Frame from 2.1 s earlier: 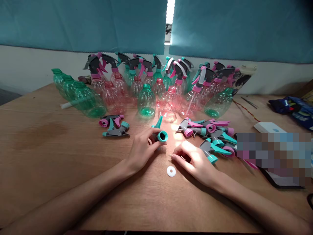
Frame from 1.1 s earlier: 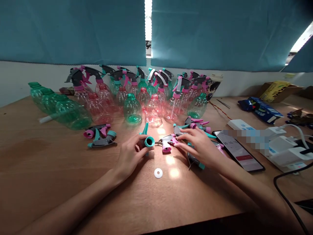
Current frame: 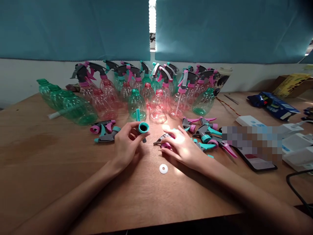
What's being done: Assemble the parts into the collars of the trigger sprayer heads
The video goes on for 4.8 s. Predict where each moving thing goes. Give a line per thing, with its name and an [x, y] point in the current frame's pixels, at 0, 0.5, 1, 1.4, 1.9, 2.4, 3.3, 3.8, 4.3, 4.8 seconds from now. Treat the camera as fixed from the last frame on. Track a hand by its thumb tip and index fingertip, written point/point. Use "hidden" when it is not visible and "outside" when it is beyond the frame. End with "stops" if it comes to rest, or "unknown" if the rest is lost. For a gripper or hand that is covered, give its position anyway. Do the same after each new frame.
teal and gray sprayer head: [141, 127] [146, 133] [147, 135] [148, 139] [149, 139] [152, 140] [152, 141] [154, 143] [153, 140] [156, 144]
white ring washer: [163, 168] [163, 168] [163, 168] [168, 170] [168, 172] [163, 145] [158, 144] [159, 144] [160, 145] [162, 146]
pink and gray sprayer head: [164, 140] [169, 124] [165, 123] [165, 123] [165, 123] [165, 123] [165, 123] [165, 123] [165, 123] [168, 123]
left hand: [147, 133]/[143, 125] [152, 139]/[149, 132] [155, 142]/[152, 135] [157, 146]/[155, 138] [157, 146]/[156, 138] [157, 148]/[159, 139] [155, 149]/[159, 140] [155, 149]/[160, 144] [155, 147]/[160, 140] [161, 151]/[162, 144]
right hand: [162, 149]/[161, 145] [178, 130]/[176, 131] [163, 178]/[162, 166] [163, 169]/[167, 166] [167, 179]/[170, 168] [164, 147]/[166, 145] [164, 144]/[156, 130] [161, 146]/[153, 124] [160, 146]/[153, 131] [172, 127]/[168, 126]

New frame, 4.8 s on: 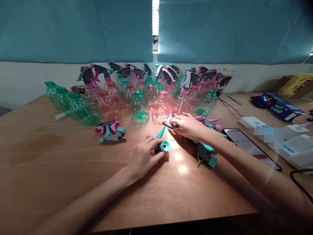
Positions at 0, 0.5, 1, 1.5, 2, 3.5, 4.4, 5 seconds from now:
teal and gray sprayer head: [161, 144] [163, 146] [167, 145] [207, 139] stops
white ring washer: [165, 146] [168, 149] [172, 147] hidden hidden hidden hidden hidden
pink and gray sprayer head: [172, 124] [175, 125] [178, 125] stops
pink and gray sprayer head: [107, 127] [107, 127] [107, 127] [107, 127] [107, 127] [141, 151] [171, 149] [166, 145]
teal and gray sprayer head: [113, 137] [113, 137] [113, 137] [113, 137] [113, 137] [159, 139] [159, 129] [159, 129]
left hand: [164, 152]/[166, 144] [166, 154]/[169, 145] [173, 154]/[174, 145] [206, 146]/[212, 136] [155, 142]/[157, 137] [150, 162]/[144, 152] [177, 157]/[176, 150] [171, 153]/[171, 143]
right hand: [175, 128]/[171, 127] [175, 129]/[178, 123] [172, 123]/[183, 119] [221, 128]/[221, 125] [192, 137]/[192, 135] [164, 144]/[163, 137] [186, 132]/[180, 126] [175, 152]/[170, 145]

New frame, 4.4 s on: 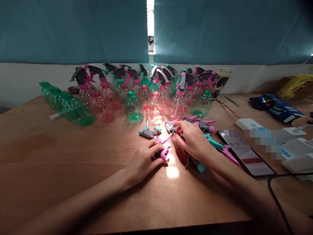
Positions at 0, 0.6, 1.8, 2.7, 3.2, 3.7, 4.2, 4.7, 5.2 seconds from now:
pink and gray sprayer head: [161, 151] [157, 147] [159, 149] [160, 151] [157, 147] [152, 141] [153, 142] [153, 142] [158, 149]
white ring washer: hidden [160, 150] [163, 152] [164, 150] [164, 149] [164, 161] [163, 165] [162, 161] [166, 148]
left hand: [166, 161]/[167, 153] [160, 156]/[162, 146] [161, 158]/[165, 149] [161, 159]/[168, 150] [159, 155]/[164, 147] [157, 149]/[155, 141] [155, 149]/[157, 141] [154, 149]/[157, 142] [159, 156]/[164, 148]
right hand: [177, 134]/[172, 128] [163, 155]/[160, 147] [159, 161]/[161, 149] [166, 159]/[164, 159] [167, 159]/[165, 156] [166, 165]/[173, 169] [162, 165]/[164, 165] [161, 161]/[162, 165] [165, 145]/[167, 158]

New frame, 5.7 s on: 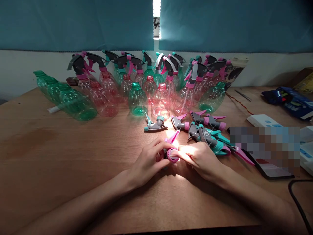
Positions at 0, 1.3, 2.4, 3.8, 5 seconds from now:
left hand: [170, 159]/[177, 152] [171, 161]/[173, 158] [170, 159]/[175, 152] [171, 155]/[176, 145] [195, 121]/[204, 120]
right hand: [175, 152]/[178, 162] [178, 162]/[168, 151] [175, 161]/[171, 148] [178, 154]/[170, 145] [266, 220]/[267, 228]

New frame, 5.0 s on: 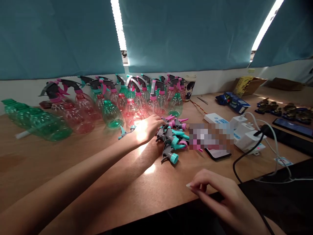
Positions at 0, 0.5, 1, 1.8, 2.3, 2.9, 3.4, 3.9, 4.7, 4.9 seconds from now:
pink and gray sprayer head: [149, 131] [149, 131] [149, 131] [139, 134] stops
teal and gray sprayer head: [127, 133] [130, 133] [127, 137] [131, 141] [128, 147] [142, 171] [132, 156] [126, 151] stops
white ring washer: hidden hidden hidden hidden [133, 149] [135, 154] [138, 159] [132, 153] stops
teal and gray sprayer head: [169, 155] [169, 155] [169, 155] [163, 153] [145, 163] [136, 164] stops
left hand: [158, 127]/[166, 126] [134, 135]/[133, 131] [134, 140]/[127, 143] [135, 148]/[133, 144] [132, 154]/[133, 149] [145, 176]/[151, 167] [134, 163]/[138, 155] [132, 157]/[135, 147] [130, 159]/[134, 145] [130, 160]/[135, 146]
right hand: [194, 187]/[193, 193] [171, 140]/[171, 137] unknown

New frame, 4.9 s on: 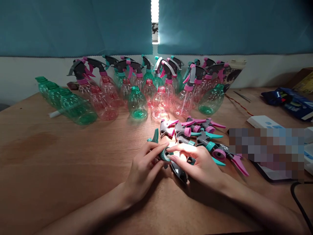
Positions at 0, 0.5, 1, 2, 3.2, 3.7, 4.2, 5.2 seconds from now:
teal and gray sprayer head: [162, 151] [163, 153] [163, 155] [168, 156] [164, 152] [164, 152] [164, 153] [166, 156]
white ring washer: [167, 153] [168, 156] [168, 158] [174, 159] [178, 143] [171, 150] [171, 154] [169, 159]
left hand: [161, 159]/[170, 144] [161, 161]/[171, 148] [161, 162]/[172, 150] [165, 162]/[174, 154] [165, 161]/[171, 150] [167, 161]/[171, 150] [166, 162]/[172, 150] [165, 164]/[173, 151]
right hand: [172, 158]/[165, 155] [173, 162]/[169, 155] [172, 162]/[169, 156] [175, 157]/[178, 164] [184, 142]/[185, 141] [175, 147]/[179, 142] [173, 156]/[173, 154] [176, 158]/[174, 160]

